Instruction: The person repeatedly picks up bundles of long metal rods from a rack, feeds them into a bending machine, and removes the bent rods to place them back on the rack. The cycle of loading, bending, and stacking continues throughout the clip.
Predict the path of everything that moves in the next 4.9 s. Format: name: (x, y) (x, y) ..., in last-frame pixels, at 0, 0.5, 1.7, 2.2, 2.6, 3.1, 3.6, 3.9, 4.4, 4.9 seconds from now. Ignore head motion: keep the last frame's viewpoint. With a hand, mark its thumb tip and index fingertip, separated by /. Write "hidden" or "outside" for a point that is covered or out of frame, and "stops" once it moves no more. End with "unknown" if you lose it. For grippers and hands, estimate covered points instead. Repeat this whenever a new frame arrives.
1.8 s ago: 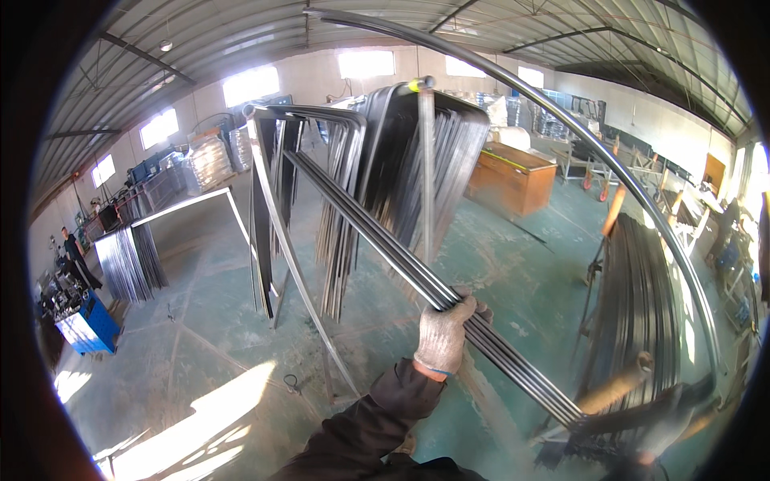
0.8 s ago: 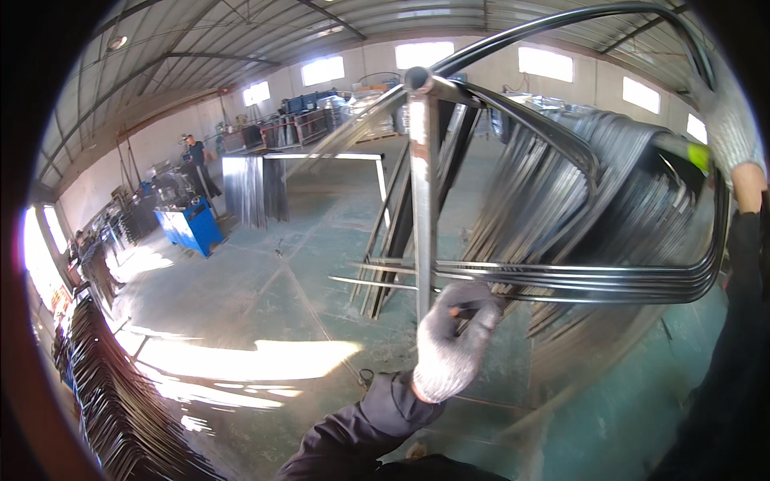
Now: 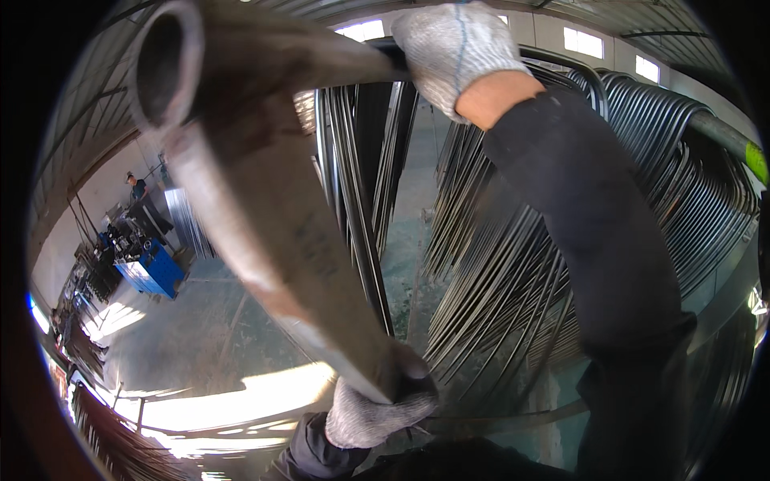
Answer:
bundle of dark metal rods: (523, 57) (453, 72) (469, 82) hidden hidden hidden hidden hidden hidden hidden
left hand: (429, 399)/(406, 365) (410, 404)/(405, 411) (412, 400)/(407, 400) (399, 388)/(397, 382) (487, 461)/(491, 457) unknown
right hand: (420, 45)/(418, 41) (433, 67)/(427, 61) (438, 293)/(449, 288) outside outside unknown

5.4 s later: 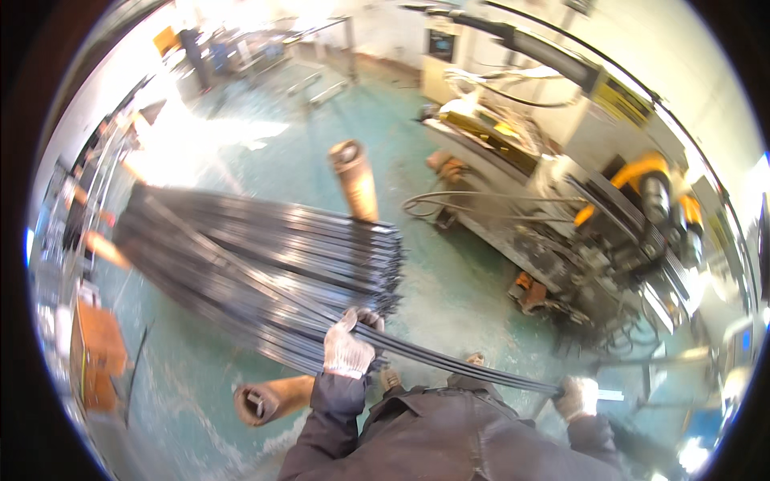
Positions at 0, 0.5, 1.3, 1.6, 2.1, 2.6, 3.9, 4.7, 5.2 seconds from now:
bundle of dark metal rods: (355, 328) (560, 289) (639, 232) (647, 243) (640, 247) (640, 246) (607, 225) (659, 234) (659, 234)
left hand: (351, 310)/(355, 313) (540, 236)/(535, 229) (502, 106)/(505, 114) (525, 123)/(529, 129) (496, 110)/(502, 114) (523, 123)/(530, 125) (395, 71)/(401, 76) (438, 141)/(443, 150) (486, 184)/(490, 180)
right hand: (556, 393)/(564, 393) (627, 347)/(624, 333) (670, 270)/(667, 264) (655, 256)/(652, 253) (654, 259)/(647, 257) (649, 281)/(637, 279) (537, 363)/(540, 362) (579, 321)/(573, 327) (582, 318)/(573, 325)

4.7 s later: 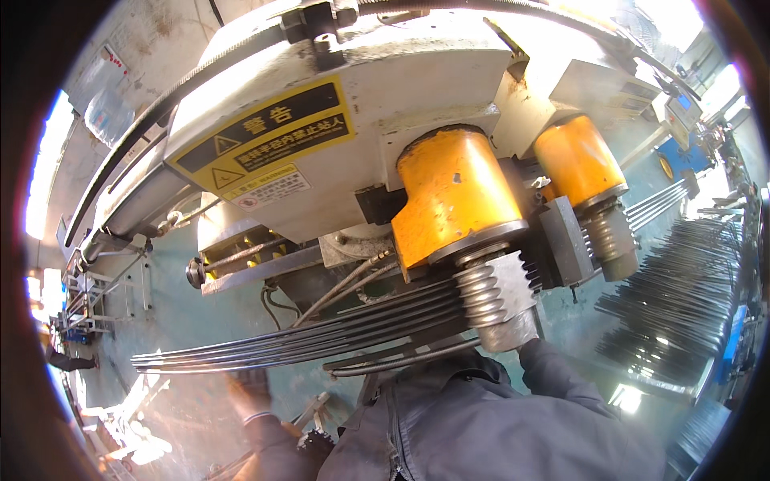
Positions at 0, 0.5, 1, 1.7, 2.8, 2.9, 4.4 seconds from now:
bundle of dark metal rods: (535, 277) (535, 277) (535, 277) (561, 280) (580, 303) stops
left hand: (225, 375)/(235, 360) (290, 364)/(288, 352) (239, 358)/(258, 350) (147, 326)/(164, 303) unknown
right hand: (501, 317)/(500, 324) (501, 330)/(498, 339) (549, 297)/(540, 288) (557, 244)/(543, 233) (556, 230)/(547, 218) (554, 227)/(543, 217) (541, 223)/(537, 209)

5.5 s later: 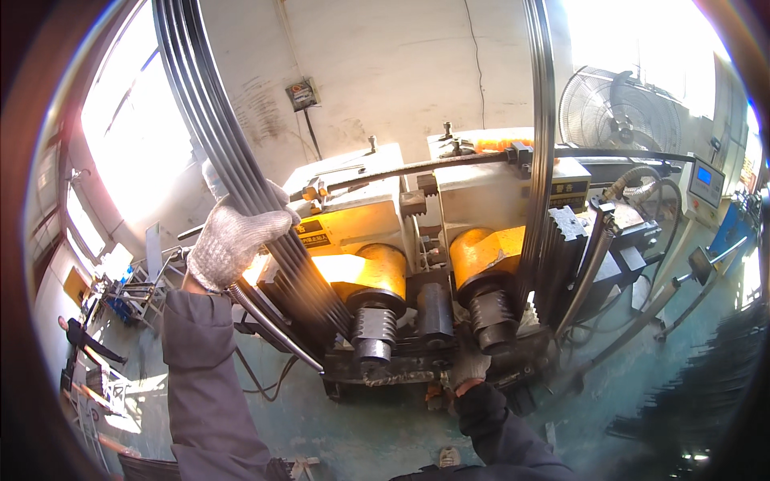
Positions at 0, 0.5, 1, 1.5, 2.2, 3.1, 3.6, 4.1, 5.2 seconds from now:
bundle of dark metal rods: (433, 349) (433, 361) outside hidden hidden hidden hidden hidden hidden
left hand: (282, 225)/(283, 207) (274, 241)/(285, 221) outside unknown
right hand: (459, 331)/(457, 326) (466, 338)/(463, 330) (371, 420)/(373, 412) outside unknown

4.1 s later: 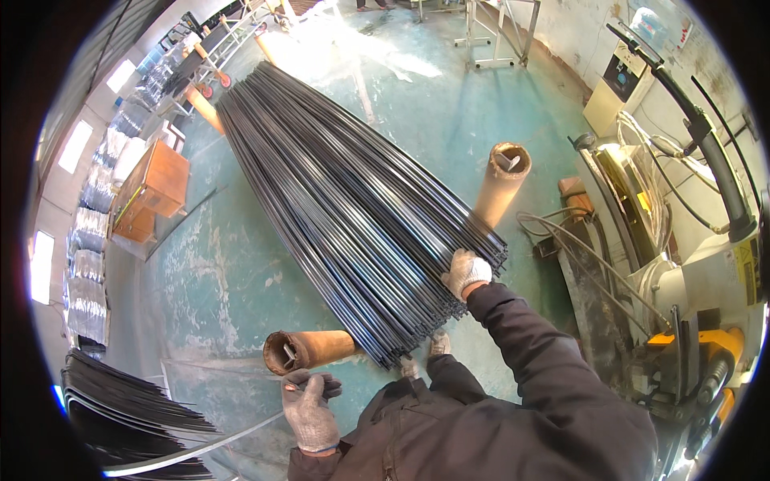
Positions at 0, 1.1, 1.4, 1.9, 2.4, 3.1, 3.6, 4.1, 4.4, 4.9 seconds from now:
bundle of dark metal rods: (367, 186) (340, 204) (351, 245) (426, 337) (608, 429) (679, 402) (684, 395) (681, 403) stops
left hand: (317, 379)/(312, 376) (382, 374)/(381, 371) (395, 342)/(397, 342) (432, 317)/(440, 326) (639, 311)/(641, 292) (660, 178)/(657, 189) (665, 203)/(666, 209) (673, 242)/(674, 248) (658, 200)/(661, 204) (674, 240)/(672, 245)
right hand: (445, 276)/(461, 260) (427, 306)/(439, 292) (449, 369)/(455, 358) (514, 472)/(519, 467) outside (673, 444)/(673, 438) (675, 418)/(676, 415) (673, 422)/(668, 412) (678, 426)/(675, 416) (680, 426)/(677, 418)

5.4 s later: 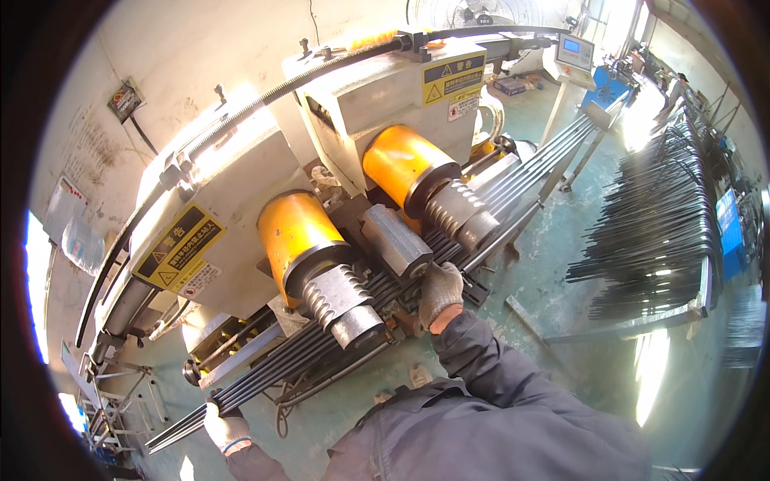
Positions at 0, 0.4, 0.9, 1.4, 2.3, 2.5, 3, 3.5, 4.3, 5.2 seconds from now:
bundle of dark metal rods: (397, 280) (400, 277) (373, 301) (376, 298) (399, 271) (399, 271) (399, 271) (399, 271) (405, 285) (407, 283)
left hand: (205, 397)/(209, 385) (231, 380)/(239, 366) (188, 423)/(190, 410) (156, 442)/(156, 433) (249, 449)/(246, 434) (298, 424)/(291, 415) (289, 418)/(288, 410) (202, 409)/(203, 391) (84, 353)/(85, 333) (173, 160)/(160, 120)
right hand: (428, 258)/(418, 266) (425, 265)/(422, 271) (471, 299)/(469, 305) (470, 354)/(474, 355) (460, 339)/(463, 335) (466, 333)/(465, 326) (454, 342)/(458, 347) (447, 262)/(437, 254) (420, 234)/(416, 226) (418, 241)/(414, 231)

